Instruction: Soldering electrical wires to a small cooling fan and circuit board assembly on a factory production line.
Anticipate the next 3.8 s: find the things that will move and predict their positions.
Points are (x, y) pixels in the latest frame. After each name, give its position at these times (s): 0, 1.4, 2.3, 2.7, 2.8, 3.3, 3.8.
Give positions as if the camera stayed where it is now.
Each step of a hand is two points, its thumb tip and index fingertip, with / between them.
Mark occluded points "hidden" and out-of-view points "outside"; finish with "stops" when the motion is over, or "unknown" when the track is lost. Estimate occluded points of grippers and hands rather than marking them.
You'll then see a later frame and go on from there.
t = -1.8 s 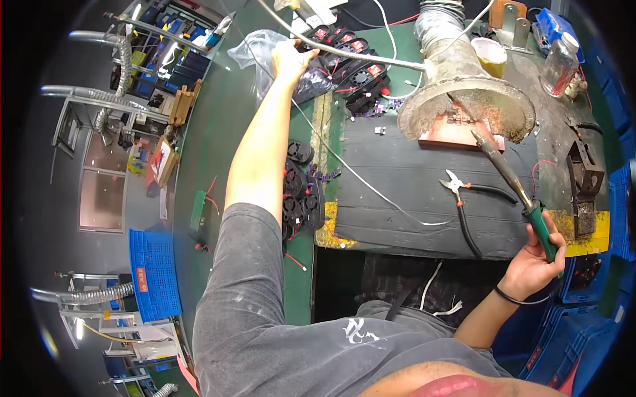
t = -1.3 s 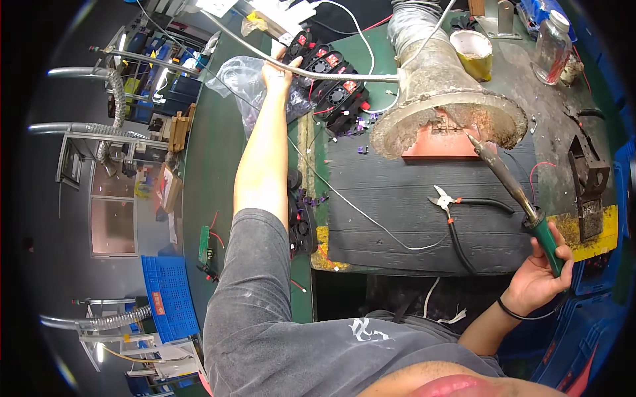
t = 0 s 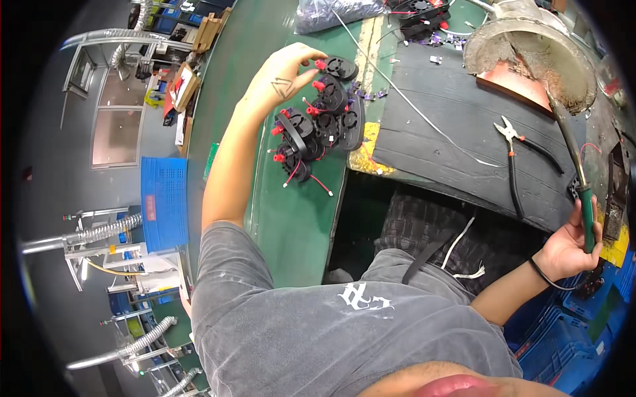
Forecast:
green-handled soldering iron: (581, 181) (587, 199) (586, 204) (586, 203) (585, 203) (584, 198) (582, 195)
black oval fan assembly: (331, 95) (513, 103) (530, 106) (531, 101) (531, 101) (514, 94) (516, 94)
left hand: (316, 69)/(325, 54) (502, 121)/(504, 87) (512, 115)/(522, 86) (506, 103)/(514, 77) (506, 105)/(514, 83) (491, 97)/(487, 85) (496, 100)/(487, 84)
right hand: (598, 243)/(597, 219) (595, 272)/(594, 250) (595, 275)/(594, 255) (596, 273)/(594, 252) (596, 273)/(595, 251) (597, 271)/(594, 246) (597, 267)/(593, 243)

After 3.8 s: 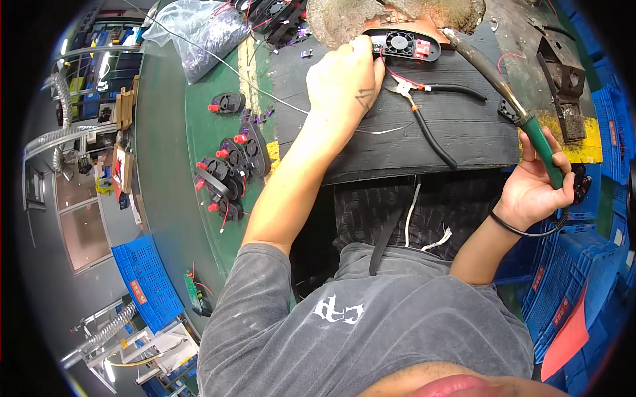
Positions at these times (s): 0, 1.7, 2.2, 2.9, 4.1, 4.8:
green-handled soldering iron: (520, 110) (543, 123) (530, 108) (521, 96) (523, 95) (530, 99)
black oval fan assembly: (399, 45) (410, 42) (411, 46) (415, 48) (400, 47) (394, 46)
long silver solder wire: (270, 97) (256, 75) (268, 71) (269, 74) (263, 76) (268, 75)
left hand: (379, 61)/(363, 51) (402, 30)/(399, 26) (405, 39)/(403, 31) (409, 41)/(408, 34) (401, 30)/(405, 21) (412, 34)/(411, 21)
right hand: (573, 177)/(555, 155) (593, 199)/(577, 174) (601, 173)/(574, 145) (598, 154)/(565, 126) (601, 155)/(568, 127) (604, 159)/(574, 131)

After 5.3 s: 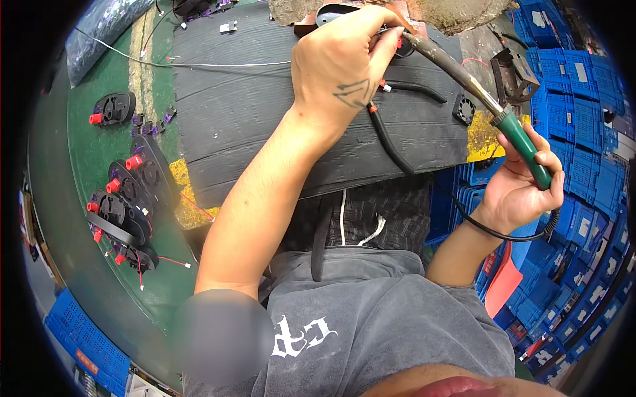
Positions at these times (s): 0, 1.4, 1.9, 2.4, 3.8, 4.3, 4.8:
green-handled soldering iron: (496, 109) (498, 112) (506, 120) (501, 118) (495, 116) stops
left hand: (410, 27)/(424, 17) (399, 20)/(404, 8) (409, 31)/(404, 22) (413, 34)/(408, 27) (408, 33)/(402, 23) (393, 29)/(391, 18) (388, 29)/(386, 17)
right hand: (564, 177)/(540, 152) (565, 181)/(542, 155) (568, 191)/(547, 165) (565, 191)/(544, 165) stops

